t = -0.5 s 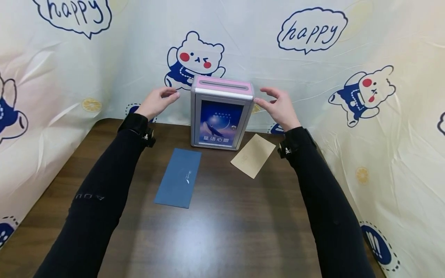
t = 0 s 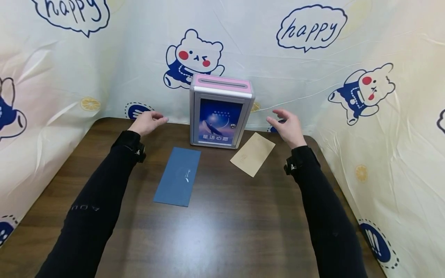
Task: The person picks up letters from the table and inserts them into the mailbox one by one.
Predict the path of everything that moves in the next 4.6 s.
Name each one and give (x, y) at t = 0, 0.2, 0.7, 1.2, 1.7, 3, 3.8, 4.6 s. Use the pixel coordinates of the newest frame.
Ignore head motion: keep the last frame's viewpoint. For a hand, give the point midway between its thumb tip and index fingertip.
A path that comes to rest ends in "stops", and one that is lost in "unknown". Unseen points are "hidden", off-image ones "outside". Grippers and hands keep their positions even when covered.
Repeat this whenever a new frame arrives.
blue envelope: (178, 176) (178, 176) (178, 176) (179, 175) (180, 175) (179, 166) (199, 139) (206, 136)
left hand: (163, 118) (164, 131) (177, 149) unknown
right hand: (269, 114) (259, 131) (223, 166) (202, 175) (195, 178) (188, 189) (206, 170) (211, 147)

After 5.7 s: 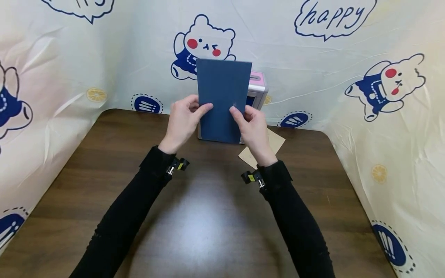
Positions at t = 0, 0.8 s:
blue envelope: (222, 102) (238, 39)
left hand: (209, 104) (219, 47)
right hand: (229, 108) (244, 48)

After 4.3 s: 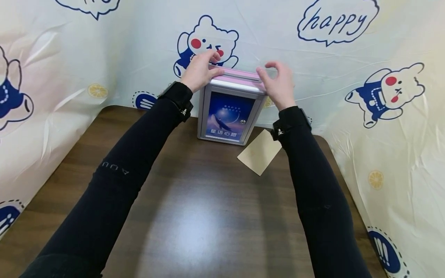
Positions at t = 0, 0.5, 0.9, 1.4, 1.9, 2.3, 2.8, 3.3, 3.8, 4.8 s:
brown paper envelope: (261, 151) (261, 151) (261, 151) (261, 151) (261, 151) (261, 150) (262, 154) (257, 156) (245, 160) (229, 126)
left hand: (221, 63) (235, 52) (265, 90) (247, 142) (244, 157) (242, 158) (238, 154) (232, 152) (225, 147) (211, 129)
right hand: (260, 66) (286, 81) (285, 104) (280, 128) (280, 136) (279, 140) (278, 138) (270, 140) (263, 161) (233, 144)

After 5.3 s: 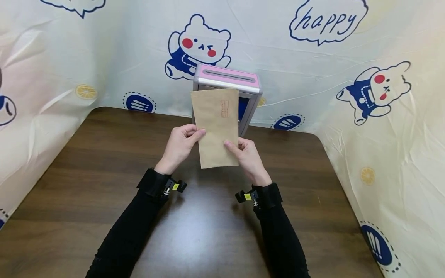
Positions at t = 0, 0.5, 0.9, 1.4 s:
brown paper envelope: (217, 129) (219, 132) (219, 131) (227, 128)
right hand: (222, 142) (227, 136) (227, 135) (232, 132)

